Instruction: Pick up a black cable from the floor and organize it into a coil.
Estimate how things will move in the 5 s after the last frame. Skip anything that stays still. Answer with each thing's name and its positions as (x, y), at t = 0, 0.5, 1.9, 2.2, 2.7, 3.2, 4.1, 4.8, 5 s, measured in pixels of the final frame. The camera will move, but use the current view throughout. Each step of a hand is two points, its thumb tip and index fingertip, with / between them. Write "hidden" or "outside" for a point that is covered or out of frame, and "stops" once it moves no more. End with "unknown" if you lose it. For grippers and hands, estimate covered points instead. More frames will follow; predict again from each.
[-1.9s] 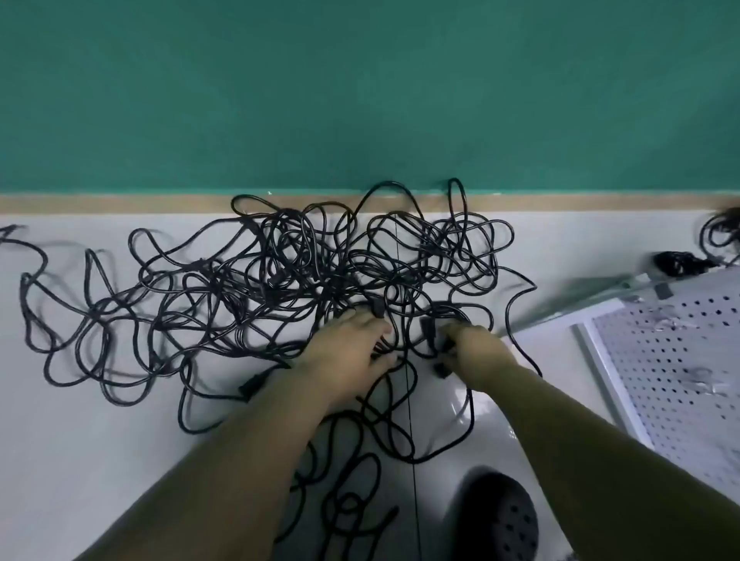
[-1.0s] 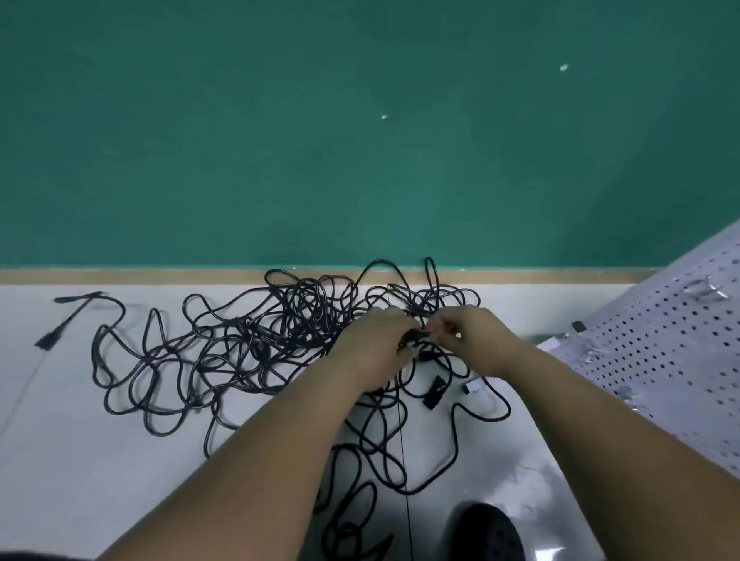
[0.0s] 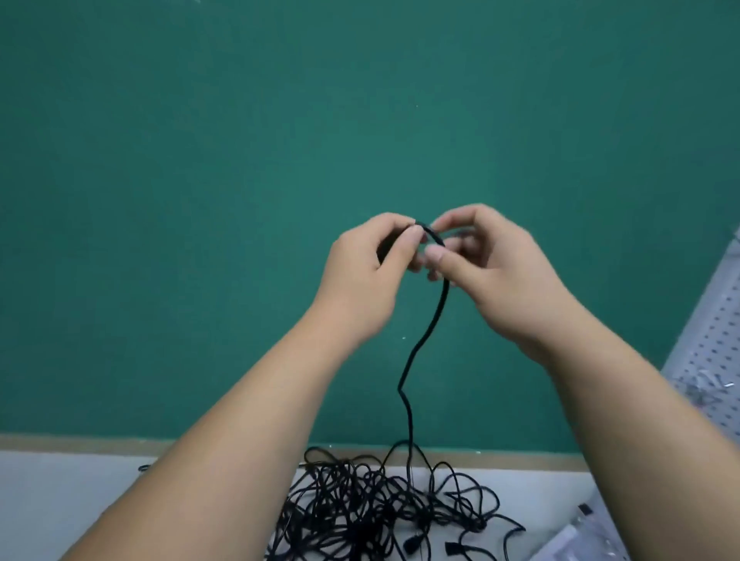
black power cable: (437, 312) (420, 303) (394, 386) (401, 404) (422, 357) (425, 376) (372, 346) (397, 359) (396, 366)
left hand: (412, 233)/(420, 243) (346, 345)/(363, 341) (379, 361)/(399, 371) (392, 369)/(407, 391) (412, 392)/(419, 409) (420, 388)/(421, 412) (319, 326)/(328, 338) (414, 366)/(405, 377) (402, 371)/(406, 388)
right hand: (431, 254)/(432, 237) (428, 313)/(412, 316) (381, 400)/(397, 402) (401, 385)/(402, 385) (433, 360)/(423, 353) (440, 350)/(433, 343) (434, 325)/(428, 339) (422, 325)/(426, 345) (418, 334)/(431, 356)

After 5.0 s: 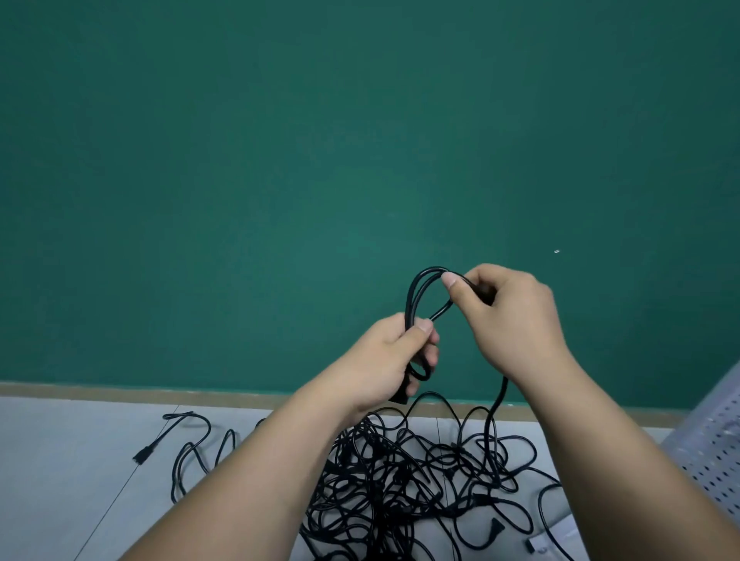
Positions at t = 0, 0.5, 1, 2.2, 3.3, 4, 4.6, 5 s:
black power cable: (419, 315) (422, 304) (426, 322) (450, 361) (448, 330) (264, 266) (418, 310) (432, 324)
left hand: (427, 320)/(432, 342) (414, 312)/(424, 331) (438, 331)/(450, 348) (440, 322)/(445, 377) (460, 338)/(452, 374) (268, 266)/(282, 287) (405, 282)/(426, 323) (436, 333)/(438, 350)
right hand: (448, 273)/(465, 302) (435, 299)/(438, 307) (446, 300)/(452, 296) (463, 304)/(471, 326) (466, 294)/(460, 283) (409, 408)/(408, 415) (442, 273)/(446, 265) (451, 281)/(454, 273)

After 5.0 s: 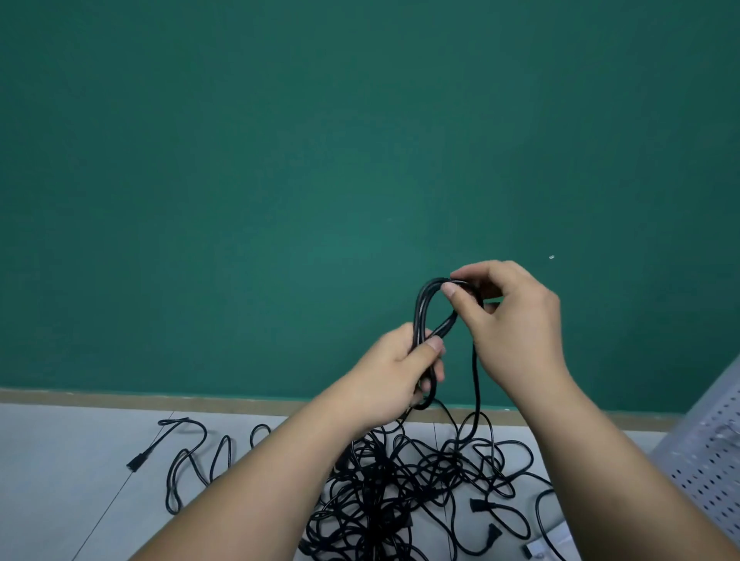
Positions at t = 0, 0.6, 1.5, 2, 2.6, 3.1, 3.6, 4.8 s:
black power cable: (430, 329) (424, 330) (265, 265) (404, 300) (422, 316) (428, 331) (363, 289) (431, 320)
left hand: (434, 338)/(437, 355) (431, 338)/(435, 351) (280, 272)/(290, 275) (400, 305)/(408, 320) (430, 327)/(433, 336) (439, 340)/(441, 345) (378, 291)/(382, 298) (448, 324)/(440, 337)
right hand: (449, 287)/(452, 278) (447, 292)/(452, 288) (427, 341)/(413, 353) (448, 265)/(440, 261) (457, 288)/(457, 289) (454, 286)/(462, 285) (421, 323)/(392, 346) (455, 287)/(464, 283)

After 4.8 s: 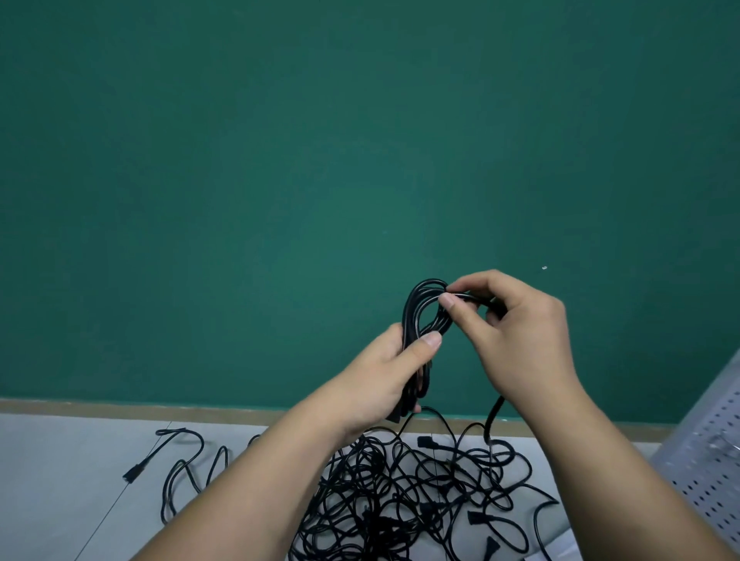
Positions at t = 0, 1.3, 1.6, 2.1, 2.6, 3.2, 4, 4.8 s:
black power cable: (421, 330) (410, 332) (445, 348) (388, 317) (366, 309) (439, 399) (386, 350) (444, 390)
left hand: (437, 333)/(431, 346) (415, 346)/(421, 345) (454, 371)/(457, 331) (401, 323)/(405, 328) (370, 324)/(362, 334) (431, 425)/(428, 416) (387, 351)/(371, 342) (447, 402)/(438, 376)
right hand: (444, 298)/(453, 294) (440, 303)/(434, 279) (423, 316)/(433, 302) (437, 312)/(421, 295) (416, 354)/(413, 348) (445, 355)/(431, 349) (399, 381)/(398, 398) (458, 362)/(453, 368)

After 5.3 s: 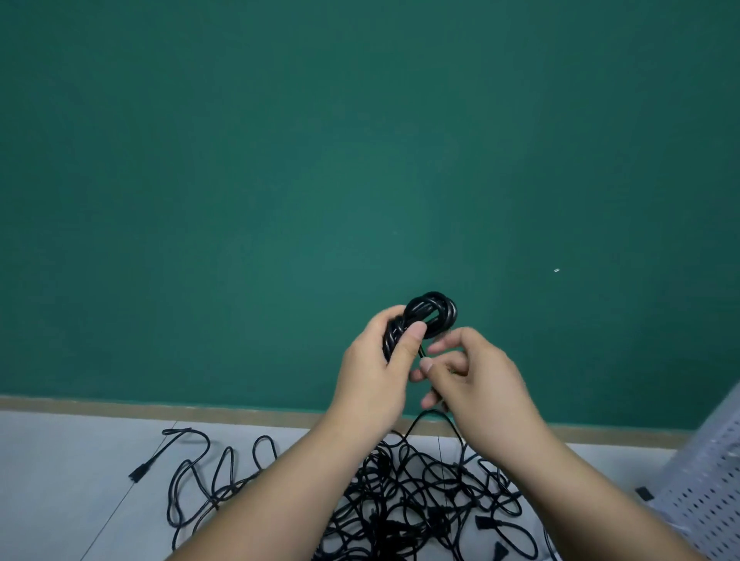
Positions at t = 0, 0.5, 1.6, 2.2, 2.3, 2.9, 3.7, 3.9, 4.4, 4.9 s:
black power cable: (413, 324) (411, 318) (421, 331) (419, 325) (417, 321) (430, 321) (441, 324) (439, 323) (449, 352) (450, 370)
left hand: (416, 324)/(418, 320) (404, 312)/(411, 311) (416, 313)/(429, 313) (419, 304)/(423, 312) (422, 295)/(421, 302) (435, 297)/(432, 307) (454, 329)/(442, 322) (442, 317)/(433, 319) (468, 332)/(460, 317) (463, 369)/(456, 352)
right hand: (426, 357)/(431, 349) (451, 341)/(441, 326) (437, 331)/(433, 312) (431, 325)/(430, 322) (431, 324)/(431, 322) (444, 313)/(447, 285) (455, 321)/(464, 292) (455, 325)/(462, 294) (470, 329)/(465, 300) (461, 339)/(454, 320)

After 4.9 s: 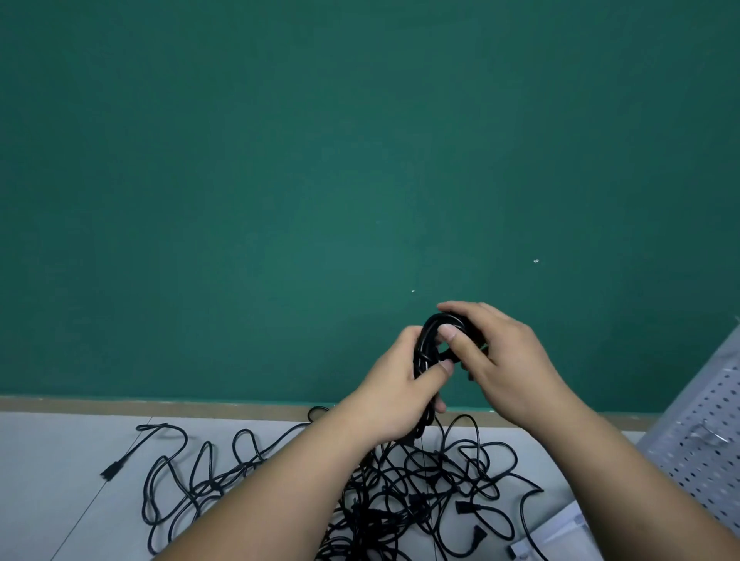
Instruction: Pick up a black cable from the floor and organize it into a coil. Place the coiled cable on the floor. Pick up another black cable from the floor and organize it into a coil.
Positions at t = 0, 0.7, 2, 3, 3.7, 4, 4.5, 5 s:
black power cable: (434, 359) (453, 360) (530, 474) outside outside (563, 560) stops
left hand: (446, 358)/(439, 341) (485, 375)/(472, 357) (553, 474)/(545, 498) outside outside outside outside outside/(297, 558)
right hand: (444, 328)/(437, 309) (473, 313)/(476, 332) (557, 448)/(554, 453) outside outside (510, 546)/(517, 522) outside/(397, 551) (394, 554)/(385, 535)

